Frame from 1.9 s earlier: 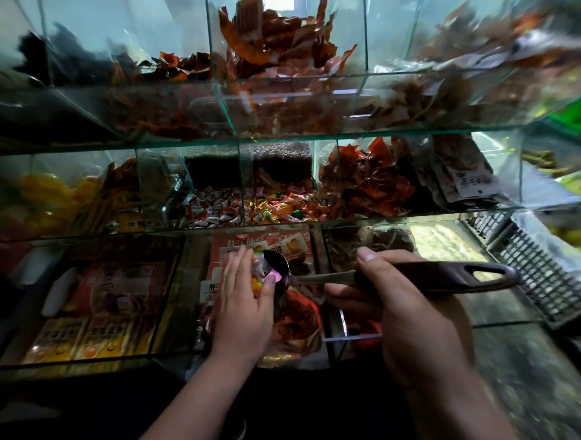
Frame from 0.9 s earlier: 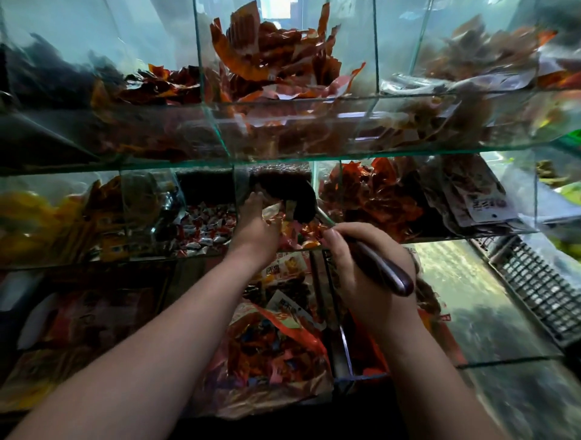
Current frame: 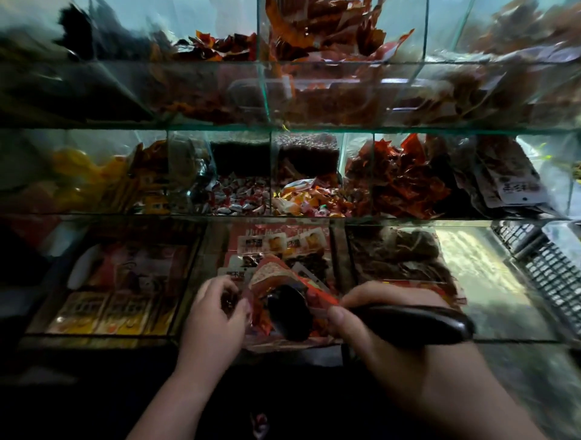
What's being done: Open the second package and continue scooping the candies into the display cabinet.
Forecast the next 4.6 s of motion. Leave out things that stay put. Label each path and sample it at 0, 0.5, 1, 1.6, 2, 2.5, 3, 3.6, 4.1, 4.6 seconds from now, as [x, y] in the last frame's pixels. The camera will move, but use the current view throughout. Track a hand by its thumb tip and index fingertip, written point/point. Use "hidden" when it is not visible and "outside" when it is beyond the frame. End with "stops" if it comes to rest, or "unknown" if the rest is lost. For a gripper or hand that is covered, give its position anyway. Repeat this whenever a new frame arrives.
metal ladle with dark handle: [354, 316] [330, 306] [323, 310] [313, 314] [337, 308] [372, 300] [399, 283] [349, 198] [358, 244] [369, 304]
open red candy bag: [286, 307] [281, 309] [279, 306] [280, 305] [282, 306] [302, 311] stops
left hand: [246, 298]/[241, 294] [241, 298]/[245, 280] [237, 295]/[243, 284] [239, 293]/[246, 284] [237, 291]/[240, 280] [304, 293]/[277, 267] [295, 263]/[285, 231] [296, 174]/[294, 158] [265, 225]/[261, 203] [270, 279]/[267, 270]
right hand: [326, 314]/[328, 314] [313, 291]/[313, 305] [307, 296]/[304, 309] [293, 309]/[295, 322] [338, 285]/[330, 295] [380, 273]/[373, 281] [373, 278]/[390, 272] [346, 212]/[342, 202] unknown

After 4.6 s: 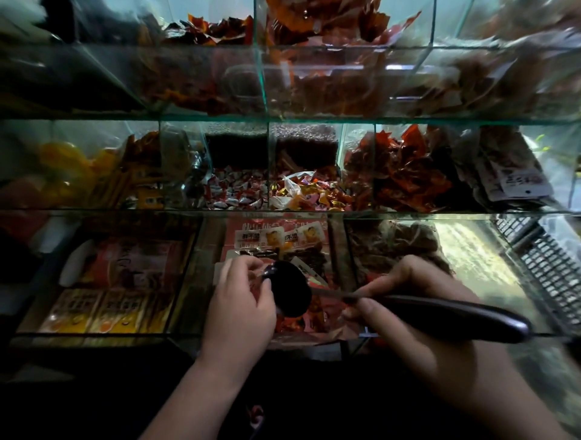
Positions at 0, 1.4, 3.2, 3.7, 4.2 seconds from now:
metal ladle with dark handle: [372, 301] [377, 303] hidden [362, 317] [319, 298]
open red candy bag: [300, 318] [300, 318] [300, 318] [293, 312] [282, 293]
left hand: [269, 275]/[266, 267] [295, 287]/[286, 268] [294, 232]/[287, 203] [264, 294]/[266, 290] [262, 304]/[265, 278]
right hand: [349, 301]/[359, 309] [361, 290]/[365, 310] unknown

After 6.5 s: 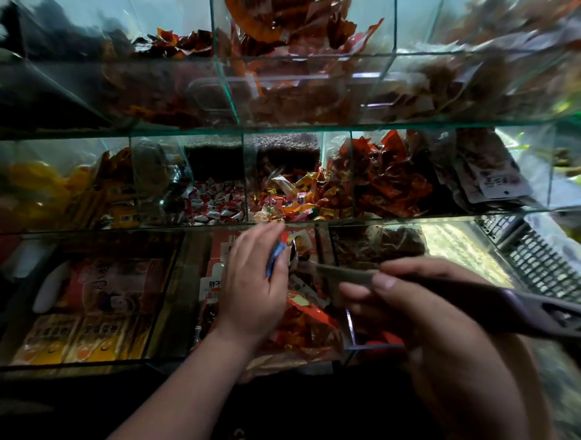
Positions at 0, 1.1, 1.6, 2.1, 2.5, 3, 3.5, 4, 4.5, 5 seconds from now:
metal ladle with dark handle: hidden [361, 305] [292, 324] [319, 318] [319, 322] [316, 322] [350, 318] [378, 324] [382, 330] [396, 211]
open red candy bag: [295, 328] [295, 328] [257, 323] [264, 323] [268, 324] [264, 318] [289, 325] [291, 330] stops

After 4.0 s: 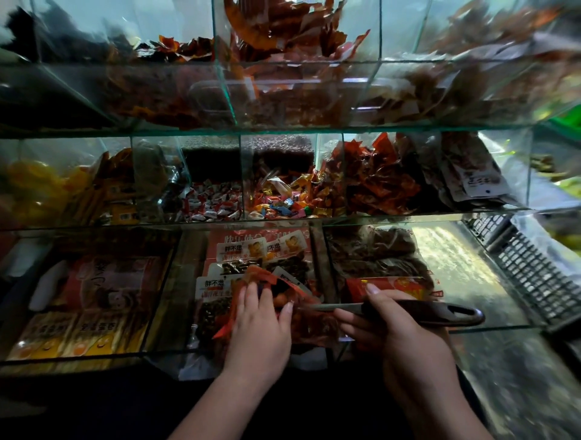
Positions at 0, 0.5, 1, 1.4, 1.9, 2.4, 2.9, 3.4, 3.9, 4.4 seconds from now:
metal ladle with dark handle: [368, 309] [369, 307] [380, 199] [347, 211] [358, 310] [296, 308] [318, 301] [327, 306] [356, 296] [382, 261]
open red candy bag: [290, 310] [290, 310] [290, 310] [290, 310] [290, 310] [260, 313] [269, 307] [283, 314] stops
left hand: [288, 296]/[264, 280] [271, 291]/[262, 274] [300, 181]/[293, 160] [290, 193]/[290, 179] [241, 276]/[246, 277] [224, 302]/[233, 277] [223, 297]/[227, 272] [226, 292]/[235, 277] [281, 293]/[268, 276] [268, 235]/[268, 217]
right hand: [362, 286]/[358, 292] [350, 295]/[355, 300] [380, 184]/[375, 183] [333, 215]/[329, 209] [306, 344]/[312, 331] [283, 308]/[287, 320] [313, 284]/[308, 294] [324, 283]/[315, 295] [339, 298]/[341, 289] [361, 258]/[364, 248]

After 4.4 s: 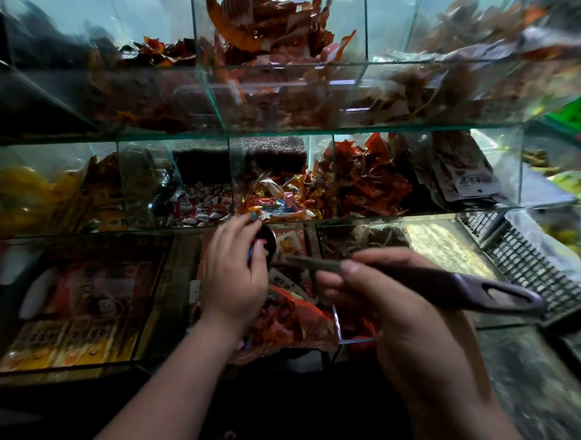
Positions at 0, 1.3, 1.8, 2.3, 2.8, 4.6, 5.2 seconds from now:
metal ladle with dark handle: [368, 271] [351, 312] [291, 312] [318, 315] [354, 316] [327, 317] [290, 320]
open red candy bag: [283, 325] [283, 325] [253, 321] [256, 319] [269, 333] [269, 333] [247, 320]
left hand: [257, 241]/[258, 222] [235, 280]/[226, 274] [225, 300]/[225, 295] [216, 293]/[223, 283] [272, 303]/[252, 279] [229, 310]/[218, 280] [207, 303]/[215, 305]
right hand: [346, 268]/[349, 258] [345, 401]/[366, 418] [278, 316]/[280, 320] [314, 294]/[309, 303] [344, 306]/[350, 303] [307, 324]/[300, 322] [271, 311]/[269, 320]

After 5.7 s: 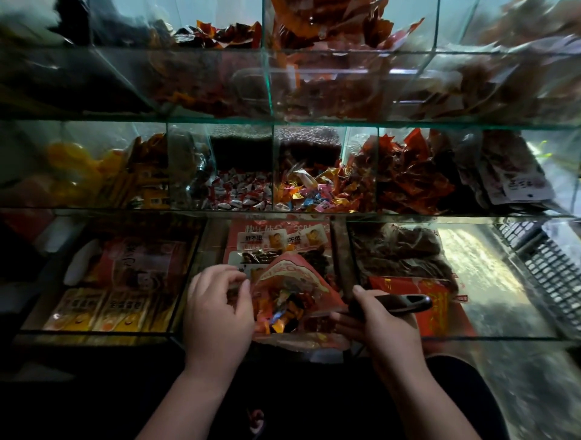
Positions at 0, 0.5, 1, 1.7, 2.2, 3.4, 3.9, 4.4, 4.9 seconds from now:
metal ladle with dark handle: [350, 309] [380, 302] [426, 259] [363, 174] [404, 266] [337, 301] [382, 296] [421, 288] [394, 178]
open red candy bag: [292, 304] [292, 304] [292, 304] [292, 304] [292, 304] [290, 304] [307, 311] stops
left hand: [242, 281]/[244, 279] [303, 293]/[289, 271] [303, 248]/[299, 222] [311, 184]/[301, 160] [282, 275]/[277, 242] [245, 273]/[247, 269] [305, 284]/[285, 260] [305, 271]/[300, 250] [319, 154]/[311, 144]
right hand: [353, 287]/[345, 296] [359, 301]/[369, 293] [409, 268]/[407, 252] [356, 184]/[352, 175] [380, 288]/[394, 291] [337, 287]/[330, 292] [372, 291]/[376, 286] [396, 293]/[412, 278] [387, 172]/[388, 165]

